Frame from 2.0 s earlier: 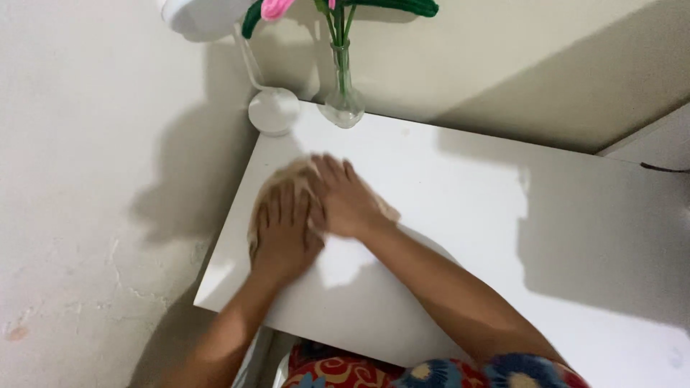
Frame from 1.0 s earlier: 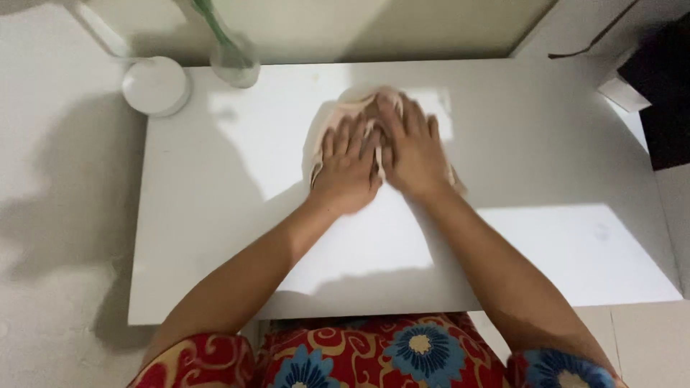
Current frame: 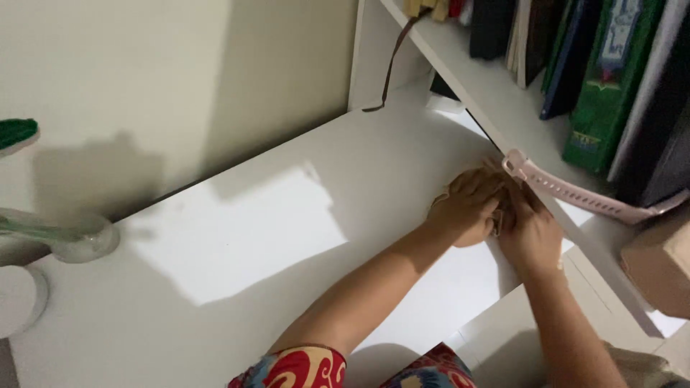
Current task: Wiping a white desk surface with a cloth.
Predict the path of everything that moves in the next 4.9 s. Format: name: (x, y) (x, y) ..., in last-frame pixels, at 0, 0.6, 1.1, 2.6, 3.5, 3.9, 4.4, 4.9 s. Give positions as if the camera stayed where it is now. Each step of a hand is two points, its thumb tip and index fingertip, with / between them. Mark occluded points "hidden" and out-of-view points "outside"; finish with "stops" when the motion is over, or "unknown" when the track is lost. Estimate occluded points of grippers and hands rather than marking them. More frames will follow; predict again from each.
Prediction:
beige cleaning cloth: (491, 199) (358, 145) (183, 222) (178, 214) (323, 155) (147, 238) (285, 220) (74, 342)
left hand: (490, 221)/(500, 189) (360, 165)/(352, 130) (190, 238)/(170, 208) (200, 222)/(163, 202) (336, 173)/(319, 136) (173, 255)/(139, 226) (289, 252)/(280, 215) (97, 357)/(62, 335)
right hand: (507, 204)/(510, 175) (362, 135)/(366, 110) (178, 220)/(170, 188) (156, 212)/(168, 181) (325, 145)/(331, 119) (143, 237)/(133, 200) (290, 218)/(281, 190) (77, 347)/(43, 322)

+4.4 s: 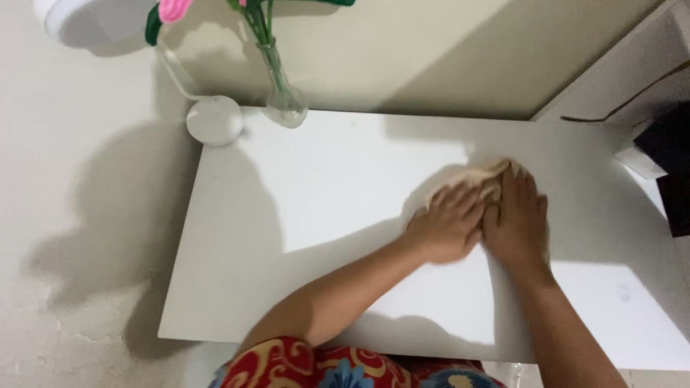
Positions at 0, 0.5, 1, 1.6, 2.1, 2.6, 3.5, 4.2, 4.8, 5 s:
beige cleaning cloth: (485, 202) (277, 179) (485, 167) (370, 148) (477, 294) (446, 228) (464, 140) (471, 140) (453, 146) (393, 140)
left hand: (475, 229)/(483, 194) (284, 200)/(272, 168) (486, 200)/(493, 164) (377, 167)/(374, 134) (471, 325)/(487, 289) (449, 253)/(457, 217) (458, 154)/(462, 117) (462, 159)/(466, 128) (451, 159)/(448, 129) (395, 155)/(384, 122)
right hand: (490, 203)/(497, 174) (279, 184)/(270, 150) (497, 173)/(503, 145) (376, 168)/(381, 129) (470, 312)/(477, 307) (447, 242)/(451, 209) (465, 146)/(465, 123) (475, 145)/(492, 109) (459, 142)/(465, 112) (401, 140)/(399, 112)

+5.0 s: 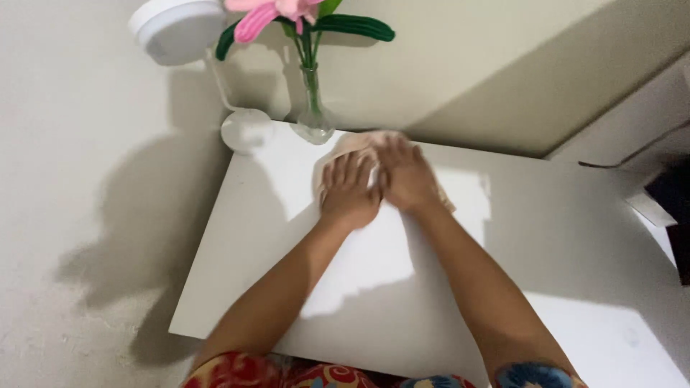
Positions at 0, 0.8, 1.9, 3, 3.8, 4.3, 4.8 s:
beige cleaning cloth: (375, 172) (270, 243) (557, 199) (456, 198) (396, 222) (395, 218) (393, 189)
left hand: (377, 187)/(367, 157) (290, 272)/(269, 239) (553, 223)/(557, 189) (442, 209)/(448, 174) (393, 245)/(395, 207) (407, 247)/(397, 202) (390, 212)/(387, 177)
right hand: (383, 173)/(381, 147) (269, 256)/(254, 223) (561, 197)/(582, 177) (477, 212)/(484, 183) (402, 225)/(397, 193) (399, 223)/(400, 183) (394, 194)/(392, 161)

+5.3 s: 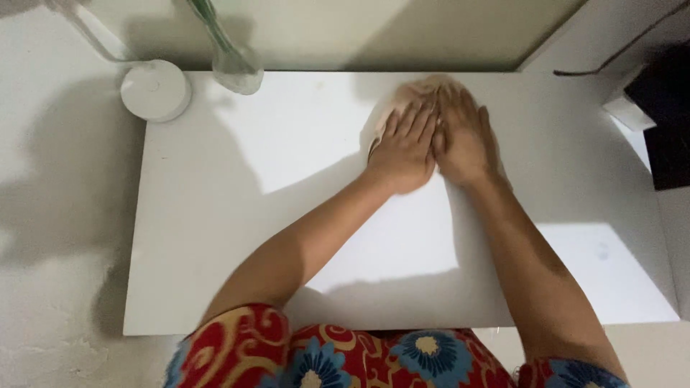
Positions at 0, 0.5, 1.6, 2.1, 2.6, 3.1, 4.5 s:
beige cleaning cloth: (431, 124) (419, 116) (318, 138) (365, 107) (383, 159) (278, 178) (390, 256)
left hand: (435, 149)/(435, 113) (416, 136)/(413, 100) (323, 161)/(314, 129) (376, 124)/(367, 87) (391, 192)/(377, 134) (301, 201)/(261, 152) (390, 300)/(393, 241)
right hand: (442, 124)/(446, 86) (423, 115)/(426, 75) (323, 140)/(308, 108) (373, 105)/(376, 75) (395, 171)/(403, 138) (288, 202)/(267, 155) (394, 272)/(380, 225)

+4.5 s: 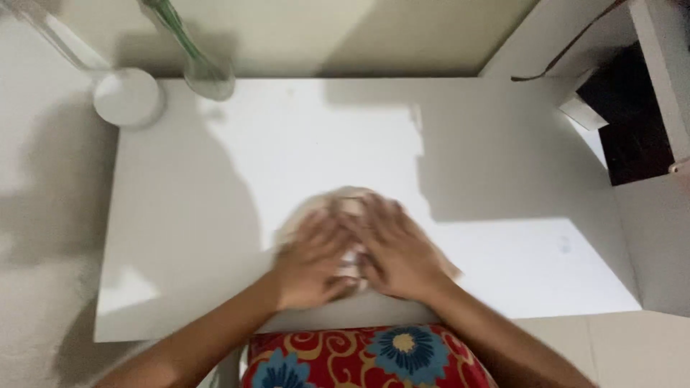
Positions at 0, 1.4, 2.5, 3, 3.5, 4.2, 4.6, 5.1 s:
beige cleaning cloth: (356, 237) (438, 195) (407, 112) (346, 171) (290, 118) (307, 143) (363, 105) (409, 102)
left hand: (358, 278)/(359, 223) (434, 229)/(443, 182) (396, 139)/(404, 97) (352, 195)/(346, 148) (293, 139)/(280, 100) (314, 159)/(295, 119) (367, 114)/(346, 77) (404, 129)/(399, 86)
right hand: (361, 253)/(344, 207) (448, 191)/(440, 161) (410, 93)/(408, 80) (346, 172)/(341, 141) (295, 113)/(290, 80) (310, 148)/(297, 114) (372, 96)/(367, 69) (414, 100)/(417, 68)

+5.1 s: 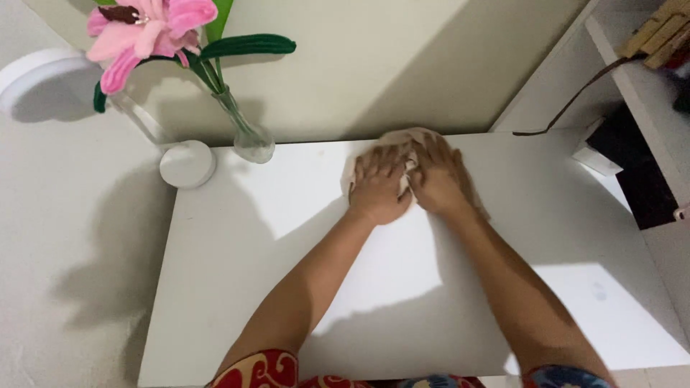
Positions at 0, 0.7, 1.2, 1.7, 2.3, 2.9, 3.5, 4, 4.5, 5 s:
beige cleaning cloth: (412, 170) (315, 204) (298, 233) (238, 238) (373, 202) (384, 209) (353, 199) (310, 180) (326, 184) (433, 187)
left hand: (410, 195)/(402, 157) (317, 221)/(304, 184) (304, 255)/(288, 215) (244, 261)/(219, 227) (375, 226)/(368, 186) (385, 233)/(377, 194) (355, 219)/(343, 183) (311, 202)/(302, 167) (328, 210)/(317, 175) (427, 213)/(426, 174)
right hand: (416, 169)/(417, 142) (321, 207)/(315, 179) (310, 239)/(298, 208) (242, 248)/(223, 213) (382, 211)/(380, 177) (390, 223)/(379, 185) (361, 206)/(348, 174) (316, 180)/(302, 151) (331, 187)/(323, 155) (439, 191)/(444, 159)

